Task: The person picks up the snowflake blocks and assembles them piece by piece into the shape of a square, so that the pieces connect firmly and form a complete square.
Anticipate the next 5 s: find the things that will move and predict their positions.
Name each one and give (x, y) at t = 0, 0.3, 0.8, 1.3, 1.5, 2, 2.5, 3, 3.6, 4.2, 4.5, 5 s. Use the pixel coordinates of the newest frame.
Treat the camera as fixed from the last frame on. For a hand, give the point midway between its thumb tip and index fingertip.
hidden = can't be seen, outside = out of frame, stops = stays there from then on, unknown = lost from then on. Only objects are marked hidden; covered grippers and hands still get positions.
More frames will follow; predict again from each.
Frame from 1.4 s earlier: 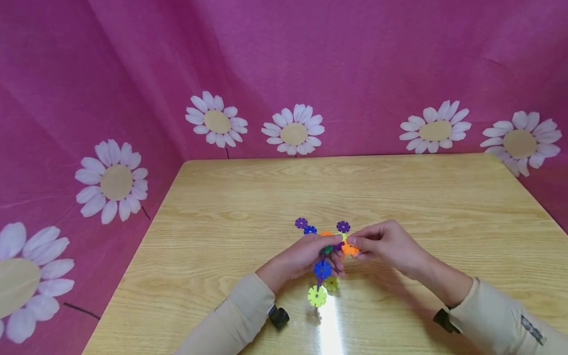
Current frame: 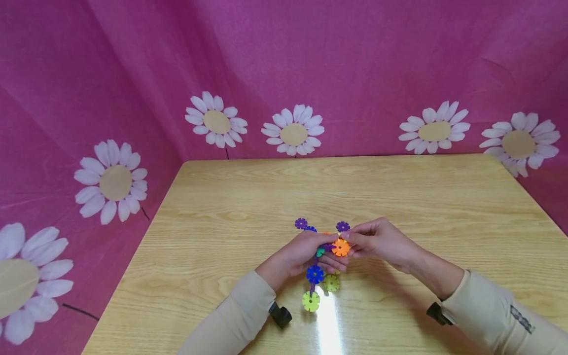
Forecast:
orange snowflake block: (341, 248) (338, 247) (334, 246) (336, 247) (335, 246) (334, 245) (331, 245) (331, 243) (332, 244) (333, 247) (333, 251) (329, 255)
yellow snowflake block: (342, 238) (342, 238) (342, 238) (346, 241) (348, 242) (349, 243) (344, 243) (345, 242) (344, 244) (344, 245) (344, 248) (340, 252)
left hand: (346, 241) (341, 240) (337, 239) (338, 239) (338, 239) (336, 240) (334, 240) (334, 239) (335, 237) (338, 239) (339, 240) (347, 247)

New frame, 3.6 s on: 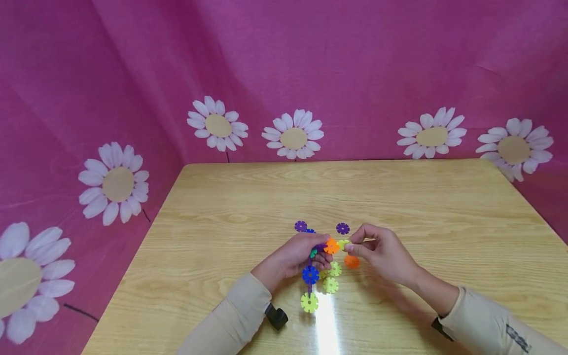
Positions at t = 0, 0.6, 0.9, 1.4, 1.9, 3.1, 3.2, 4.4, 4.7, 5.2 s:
orange snowflake block: (332, 247) (332, 249) (333, 253) (328, 257) (324, 257) (325, 256) (325, 256) (327, 260) stops
orange snowflake block: (351, 261) (351, 261) (351, 261) (351, 261) (353, 262) (357, 248) (357, 248) (352, 252) (351, 249) (350, 245)
left hand: (334, 240) (337, 241) (339, 242) (346, 249) (341, 251) (341, 250) (343, 250) (345, 256) (346, 252) (346, 248)
right hand: (349, 244) (348, 245) (350, 245) (345, 245) (354, 258) (358, 249) (358, 248) (353, 248) (352, 246) (350, 241)

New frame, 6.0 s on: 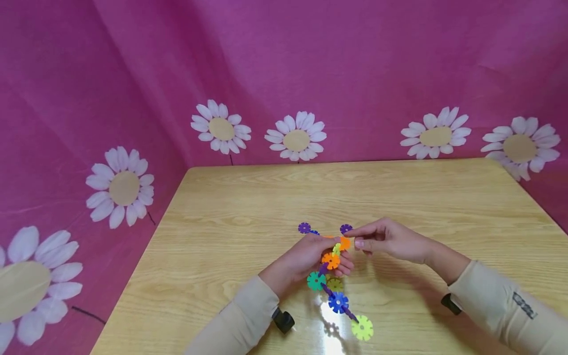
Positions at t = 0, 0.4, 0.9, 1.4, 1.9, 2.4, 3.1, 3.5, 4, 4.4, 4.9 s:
multicolored snowflake block chain: (316, 281) (312, 276) (305, 272) (305, 272) (302, 271) (304, 270) (307, 271) (304, 273) (303, 270) (303, 269) (313, 279)
orange snowflake block: (330, 260) (325, 255) (320, 252) (320, 251) (317, 251) (318, 250) (322, 252) (322, 254) (319, 253) (319, 253) (323, 257)
yellow snowflake block: (337, 249) (330, 244) (325, 241) (324, 240) (321, 241) (322, 239) (327, 241) (326, 243) (324, 241) (323, 242) (327, 245)
orange snowflake block: (345, 244) (338, 239) (334, 236) (332, 235) (330, 235) (330, 234) (335, 236) (334, 238) stops
purple snowflake block: (345, 229) (345, 229) (346, 230) (347, 233) (347, 231) (355, 233) (346, 240) (342, 244) stops
left hand: (348, 245) (341, 241) (335, 236) (335, 237) (332, 235) (333, 236) (337, 237) (335, 239) (332, 238) (333, 239) (338, 239)
right hand: (351, 238) (357, 231) (347, 232) (346, 235) (348, 230) (357, 232) (349, 242) (344, 244) (340, 243) (340, 244) (344, 240)

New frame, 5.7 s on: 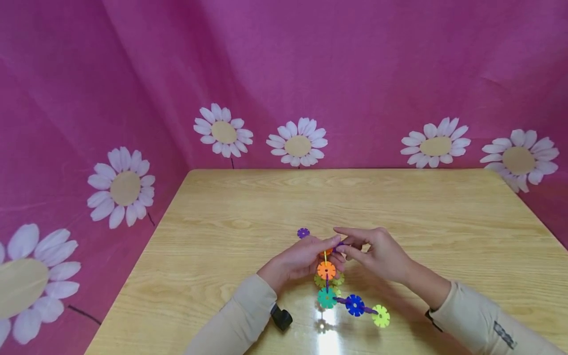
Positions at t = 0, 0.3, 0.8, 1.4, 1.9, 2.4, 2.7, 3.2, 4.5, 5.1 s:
multicolored snowflake block chain: (327, 297) (322, 296) (314, 293) (314, 292) (312, 289) (314, 289) (315, 290) (316, 292) (322, 304) (321, 300)
orange snowflake block: (327, 270) (322, 270) (315, 268) (315, 266) (313, 263) (315, 263) (316, 265) (317, 267) (318, 277) (316, 273)
yellow snowflake block: (325, 256) (321, 256) (315, 254) (315, 253) (313, 250) (315, 250) (316, 251) (316, 253) (315, 265) (312, 261)
orange snowflake block: (327, 252) (323, 250) (318, 249) (318, 247) (316, 244) (317, 244) (319, 246) (319, 248) (316, 257) (312, 255)
purple snowflake block: (339, 246) (334, 246) (329, 246) (328, 244) (326, 241) (328, 241) (329, 242) (329, 245) (323, 251) (319, 248)
yellow snowflake block: (338, 278) (338, 278) (338, 278) (335, 278) (340, 259) (344, 239) (344, 240) (340, 243) (334, 248) (331, 246)
left hand: (343, 246) (340, 246) (333, 245) (332, 243) (331, 240) (333, 239) (335, 241) (335, 242) (341, 247) (335, 245)
right hand: (338, 239) (343, 235) (336, 274) (335, 275) (341, 256) (346, 238) (345, 239) (342, 239) (336, 243) (331, 247)

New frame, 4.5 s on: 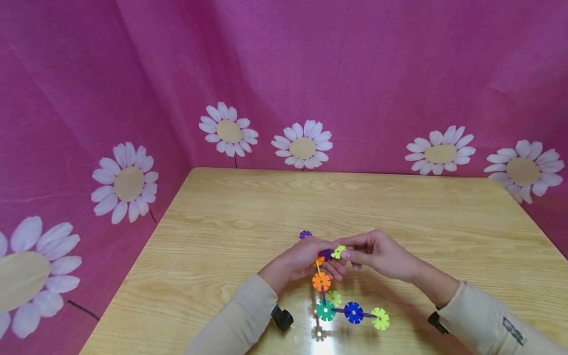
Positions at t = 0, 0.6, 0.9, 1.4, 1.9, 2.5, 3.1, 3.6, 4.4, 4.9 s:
multicolored snowflake block chain: (325, 309) (323, 304) (321, 303) (324, 305) (323, 303) (322, 303) (318, 304) (313, 307) (312, 312) (314, 317)
orange snowflake block: (321, 281) (319, 277) (317, 276) (320, 279) (318, 276) (318, 276) (314, 276) (312, 280) (311, 284) (310, 289)
yellow snowflake block: (319, 268) (315, 264) (314, 263) (317, 266) (314, 264) (314, 262) (312, 263) (311, 265) (311, 270) (307, 275)
orange snowflake block: (319, 260) (315, 258) (313, 257) (316, 259) (314, 258) (314, 257) (312, 257) (314, 259) (313, 263) (305, 267)
purple snowflake block: (327, 254) (322, 251) (321, 250) (324, 252) (321, 250) (321, 249) (319, 250) (321, 254) (321, 256) (316, 261)
yellow snowflake block: (339, 251) (336, 249) (334, 247) (337, 250) (334, 248) (333, 247) (332, 249) (334, 253) (333, 257) (327, 258)

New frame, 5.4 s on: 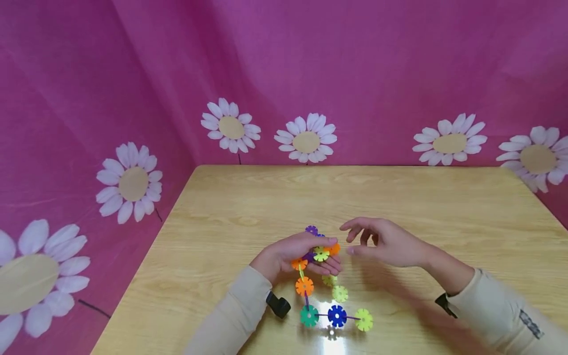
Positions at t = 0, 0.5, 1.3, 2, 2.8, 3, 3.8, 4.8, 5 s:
yellow snowflake block: (330, 279) (330, 279) (331, 275) (346, 252) (349, 244) (349, 247) (348, 248) stops
right hand: (345, 238) (335, 246) (333, 272) (347, 250) (351, 242) (352, 243) (348, 243) (343, 241) (343, 243)

